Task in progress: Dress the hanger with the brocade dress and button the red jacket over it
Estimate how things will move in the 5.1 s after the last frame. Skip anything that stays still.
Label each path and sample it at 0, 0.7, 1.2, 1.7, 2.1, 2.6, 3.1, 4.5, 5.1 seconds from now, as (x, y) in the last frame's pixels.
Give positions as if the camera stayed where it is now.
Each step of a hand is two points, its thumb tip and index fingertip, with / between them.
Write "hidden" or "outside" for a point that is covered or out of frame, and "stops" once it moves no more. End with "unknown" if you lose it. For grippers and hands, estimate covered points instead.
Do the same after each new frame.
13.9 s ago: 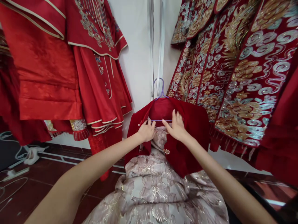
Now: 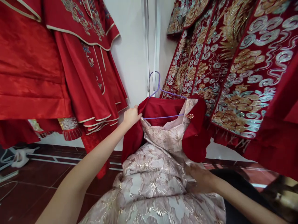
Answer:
red velvet jacket: (165, 112) (165, 112) (156, 117) (149, 117) (143, 118) (139, 122) (158, 115) (168, 114) (170, 122)
pale pink brocade dress: (158, 174) (158, 174) (158, 174) (158, 174) (160, 170) (156, 188) stops
left hand: (140, 113)/(137, 109) (141, 113)/(137, 109) (140, 113)/(137, 108) (140, 113)/(138, 109) (139, 113)/(137, 109) (139, 113)/(136, 108) (134, 114)/(133, 112) (141, 107)/(137, 110) (150, 117)/(146, 109)
right hand: (190, 183)/(187, 172) (221, 149)/(219, 145) (193, 193)/(190, 187) (186, 133)/(196, 122) (190, 119)/(185, 122) unknown

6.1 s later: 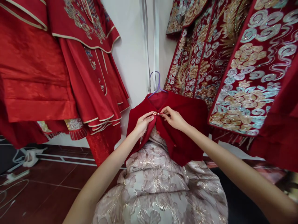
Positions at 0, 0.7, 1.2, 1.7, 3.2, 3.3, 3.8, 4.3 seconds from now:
left hand: (155, 118)/(154, 112) (156, 116)/(156, 112) (154, 118)/(151, 114) (157, 118)/(155, 115) (159, 116)/(160, 113) stops

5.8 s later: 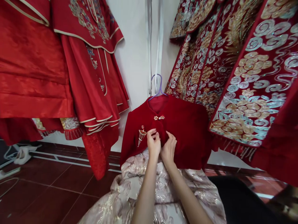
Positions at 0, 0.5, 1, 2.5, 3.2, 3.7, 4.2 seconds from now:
left hand: (157, 132)/(155, 129) (157, 135)/(156, 130) (148, 136)/(143, 129) (145, 131)/(145, 130) (146, 149)/(145, 144) (155, 151)/(152, 145) (153, 148)/(152, 147)
right hand: (162, 141)/(167, 132) (176, 132)/(174, 127) (151, 138)/(148, 133) (148, 129)/(145, 128) (158, 147)/(158, 141) (157, 147)/(159, 145) (158, 147)/(160, 147)

